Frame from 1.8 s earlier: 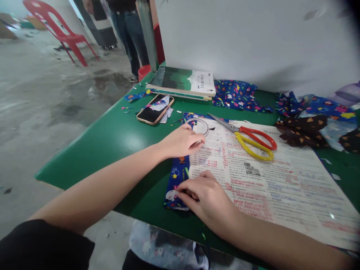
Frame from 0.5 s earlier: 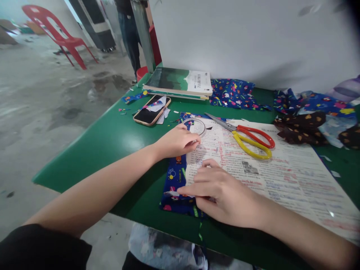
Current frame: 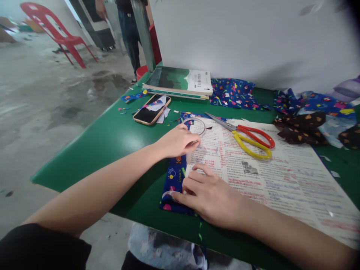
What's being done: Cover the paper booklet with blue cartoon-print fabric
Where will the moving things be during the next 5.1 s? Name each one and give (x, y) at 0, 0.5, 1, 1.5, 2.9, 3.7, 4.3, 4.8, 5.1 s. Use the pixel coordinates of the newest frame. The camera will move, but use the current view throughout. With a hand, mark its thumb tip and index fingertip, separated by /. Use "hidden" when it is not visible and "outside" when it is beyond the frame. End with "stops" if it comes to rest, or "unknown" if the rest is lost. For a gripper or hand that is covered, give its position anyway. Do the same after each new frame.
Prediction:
left hand: (199, 143)/(199, 145) (199, 144)/(198, 146) (198, 144)/(198, 146) (198, 144)/(198, 146) (198, 144)/(199, 146) (198, 144)/(198, 147) (200, 144)/(199, 147) (201, 146)/(201, 148) (211, 168)/(222, 156)
right hand: (187, 200)/(171, 196) (188, 197)/(167, 194) (187, 200)/(169, 196) (187, 204)/(183, 200) (185, 207)/(170, 197) (212, 162)/(206, 149) (235, 144)/(243, 125) (239, 142)/(252, 135) (239, 142)/(251, 139)

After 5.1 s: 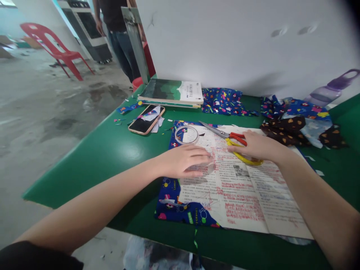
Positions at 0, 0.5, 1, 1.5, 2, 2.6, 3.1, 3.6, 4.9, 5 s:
open paper booklet: (250, 180) (249, 169) (243, 159) stops
blue cartoon-print fabric cover: (170, 190) (173, 180) (173, 169) (176, 167) (175, 166) (179, 164) stops
red and yellow scissors: (231, 139) (230, 133) (227, 127) stops
left hand: (203, 174)/(213, 162) (203, 165)/(216, 155) (202, 152)/(211, 144) (187, 140)/(190, 137) (173, 141)/(163, 155) (171, 190)/(178, 180) (181, 177)/(178, 179) (178, 180)/(176, 182) stops
right hand: (229, 147)/(241, 144) (228, 141)/(239, 140) (225, 133)/(236, 129) (192, 174)/(189, 163) (186, 180)/(184, 181) (188, 180)/(184, 181) (187, 183)/(185, 183) (185, 175)/(182, 176) (182, 173)/(181, 173) (182, 173)/(182, 173)

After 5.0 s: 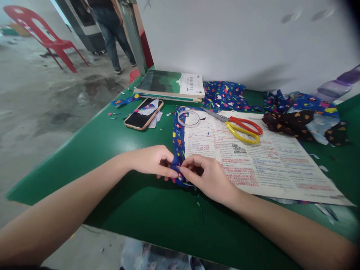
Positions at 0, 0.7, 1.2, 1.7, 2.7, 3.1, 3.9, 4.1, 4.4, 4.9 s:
small white tape backing strip: hidden (185, 168) (193, 161) (171, 207) (172, 210) stops
left hand: (179, 178)/(174, 180) (177, 178)/(173, 181) (173, 179)/(167, 182) (174, 168)/(168, 167) (169, 171)/(165, 168) (175, 165)/(173, 162) (177, 164)/(184, 154) (177, 169)/(192, 151) (176, 171)/(192, 151) (176, 158)/(187, 139)
right hand: (182, 171)/(182, 172) (188, 169)/(189, 171) (196, 164)/(198, 166) (181, 240)/(175, 234) (201, 178)/(197, 174) (185, 236)/(172, 189) unknown

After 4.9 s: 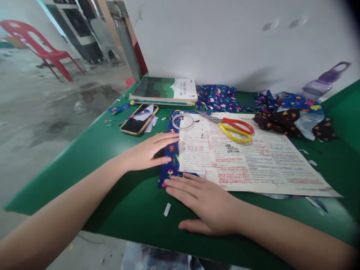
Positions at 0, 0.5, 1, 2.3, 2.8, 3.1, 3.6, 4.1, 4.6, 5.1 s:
open paper booklet: (242, 154) (242, 154) (241, 156) (248, 170) (249, 176) stops
blue cartoon-print fabric cover: (170, 167) (170, 167) (170, 165) (166, 180) (166, 186) stops
thin white tape roll: (183, 122) (183, 122) (183, 122) (183, 122) (183, 122) (183, 122) (182, 133) (164, 114) (151, 118) (152, 116)
left hand: (171, 161)/(180, 141) (168, 150)/(175, 136) (168, 153)/(177, 139) (171, 152)/(174, 152) (173, 152)/(178, 151) (173, 152)/(179, 148) (174, 154)/(182, 146) (165, 139)/(170, 130) (167, 139)/(168, 131) (161, 132)/(162, 126)
right hand: (180, 232)/(167, 191) (214, 180)/(204, 165) (243, 157)/(231, 148) (255, 176)/(232, 164) (252, 178)/(237, 173) (237, 167)/(233, 165) (218, 182)/(209, 167) stops

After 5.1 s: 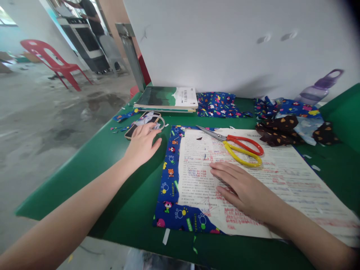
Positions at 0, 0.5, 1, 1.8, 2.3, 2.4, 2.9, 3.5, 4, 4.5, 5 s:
left hand: (163, 139)/(164, 133) (175, 151)/(179, 140) (175, 151)/(178, 140) (173, 147)/(174, 132) (169, 144)/(171, 135) (170, 145)/(173, 135) (175, 150)/(178, 140) (176, 149)/(178, 138) (177, 144)/(180, 136) (159, 131)/(163, 122) (164, 139)/(167, 137)
right hand: (220, 189)/(210, 173) (220, 188)/(209, 173) (219, 188)/(210, 173) (219, 188)/(210, 172) (219, 187)/(210, 172) (219, 188)/(210, 172) (218, 187)/(210, 172) (218, 188)/(210, 173) (219, 188)/(210, 174) (219, 188)/(210, 173) (249, 159)/(238, 152)

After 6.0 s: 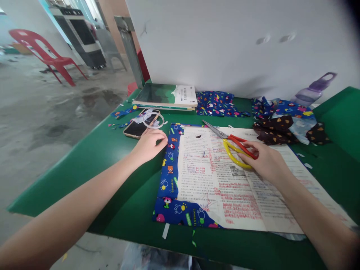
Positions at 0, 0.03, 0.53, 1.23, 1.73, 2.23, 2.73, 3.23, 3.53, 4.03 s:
red and yellow scissors: (229, 140) (229, 140) (229, 141) (234, 145) (238, 142) (228, 128) (207, 104) (199, 107) (199, 110) (198, 110)
right hand: (239, 153)/(243, 145) (239, 154)/(243, 145) (240, 154)/(243, 145) (241, 160)/(244, 154) (245, 157)/(253, 149) (244, 140)/(242, 124) (219, 110)/(216, 101) (209, 113)/(207, 105) (209, 115)/(206, 107) (214, 112)/(210, 105)

